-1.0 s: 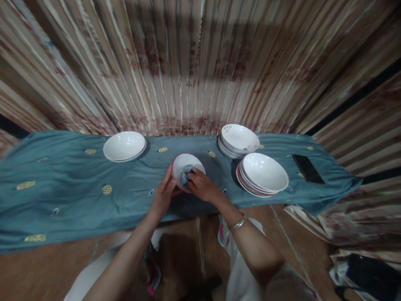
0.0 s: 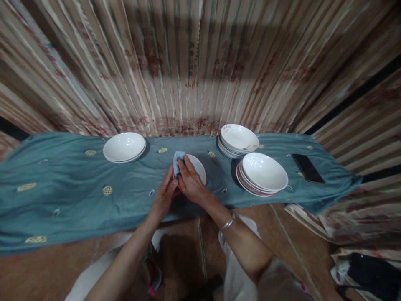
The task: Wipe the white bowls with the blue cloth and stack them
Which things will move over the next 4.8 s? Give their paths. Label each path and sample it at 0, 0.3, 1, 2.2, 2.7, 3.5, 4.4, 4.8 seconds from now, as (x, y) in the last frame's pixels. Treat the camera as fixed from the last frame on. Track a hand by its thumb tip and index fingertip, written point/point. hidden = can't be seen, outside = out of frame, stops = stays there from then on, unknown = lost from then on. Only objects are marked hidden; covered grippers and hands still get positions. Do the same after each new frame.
blue cloth: (178, 162) (182, 160) (193, 168) (184, 187) (178, 176) (185, 170) (184, 184) (192, 179)
right hand: (179, 175)/(178, 160) (185, 169)/(184, 154) (201, 172)/(196, 163) (192, 193)/(189, 195) (182, 184)/(174, 180) (192, 172)/(189, 169) (190, 189)/(191, 195) (194, 183)/(197, 184)

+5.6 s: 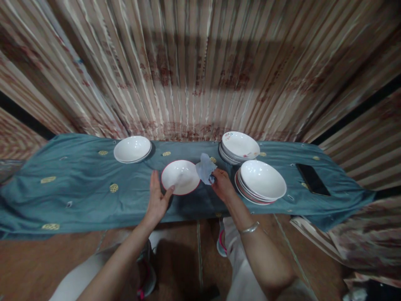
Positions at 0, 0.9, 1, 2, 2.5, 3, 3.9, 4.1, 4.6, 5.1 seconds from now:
small white bowl with red rim and red motifs: (181, 177) (177, 172) (182, 172) (176, 177) (175, 175) (170, 177) (173, 179) (174, 178) stops
blue cloth: (206, 170) (205, 166) (206, 164) (179, 164) (186, 162) (170, 161) (171, 162) (174, 161) (187, 164) (189, 166)
left hand: (173, 185)/(157, 170) (182, 181)/(184, 181) (177, 173)/(176, 174) (172, 174)/(174, 175) (166, 174)/(168, 175) (163, 172)/(170, 169) (165, 171)/(172, 168) (165, 170)/(172, 166) (162, 171)/(171, 165) (160, 170)/(171, 165)
right hand: (209, 170)/(211, 174) (210, 168)/(207, 161) (210, 166)/(208, 158) (182, 169)/(180, 154) (189, 162)/(186, 152) (173, 172)/(169, 158) (173, 170)/(170, 159) (176, 168)/(175, 157) (188, 163)/(186, 157) (190, 162)/(189, 158)

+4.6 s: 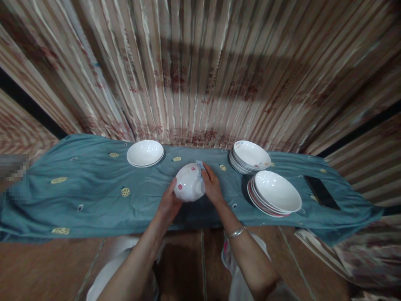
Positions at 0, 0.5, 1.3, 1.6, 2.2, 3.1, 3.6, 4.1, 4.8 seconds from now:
blue cloth: (201, 171) (203, 172) (197, 175) (196, 185) (190, 195) (186, 186) (188, 177) (202, 172) (207, 178)
left hand: (177, 177)/(185, 171) (176, 176)/(185, 171) (171, 181)/(178, 175) (174, 179)/(180, 174) (172, 180)/(177, 172) (173, 180)/(183, 179) unknown
right hand: (203, 170)/(200, 163) (205, 169)/(201, 164) (199, 178)/(197, 171) (192, 193)/(201, 179) (185, 212)/(192, 191) (185, 200)/(176, 187) (192, 181)/(190, 168) (206, 172)/(202, 164) (208, 175)/(203, 170)

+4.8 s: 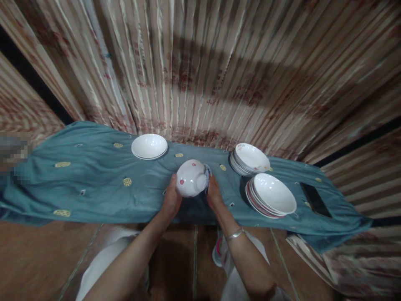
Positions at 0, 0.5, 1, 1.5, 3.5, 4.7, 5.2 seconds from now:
blue cloth: (207, 176) (207, 177) (201, 180) (193, 189) (203, 167) (197, 186) (185, 186)
right hand: (209, 172)/(204, 168) (208, 176)/(204, 171) (201, 185)/(202, 174) (192, 199)/(199, 182) (206, 166)/(201, 162) (197, 195)/(205, 180) (185, 203)/(177, 187)

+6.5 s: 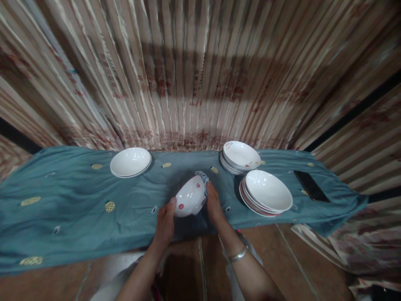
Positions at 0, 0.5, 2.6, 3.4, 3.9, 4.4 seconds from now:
small white bowl with red rim and red motifs: (190, 196) (183, 193) hidden (191, 193) (184, 195) (181, 195)
blue cloth: (203, 180) (201, 183) (182, 191) (207, 188) (204, 192) (194, 202)
left hand: (178, 197)/(179, 214) (165, 190)/(177, 188) unknown
right hand: (208, 182)/(199, 178) (203, 185)/(197, 179) (184, 197)/(181, 179) (210, 182)/(203, 177) (205, 191)/(201, 183) (196, 208)/(197, 192)

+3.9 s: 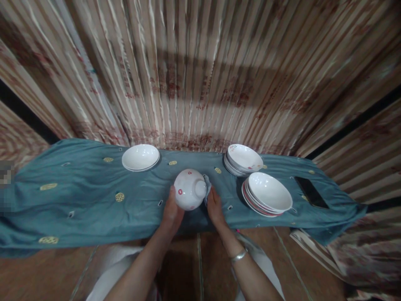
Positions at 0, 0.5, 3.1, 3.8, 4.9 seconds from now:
small white bowl with red rim and red motifs: (189, 190) (186, 191) (199, 194) (197, 191) (183, 191)
blue cloth: (207, 189) (198, 197) hidden (216, 182) (200, 188)
left hand: (173, 186)/(183, 179) (170, 187)/(179, 180) (187, 192)/(193, 200) (187, 189)/(188, 185) (176, 186)/(180, 184)
right hand: (209, 188)/(205, 181) (200, 203)/(201, 189) unknown

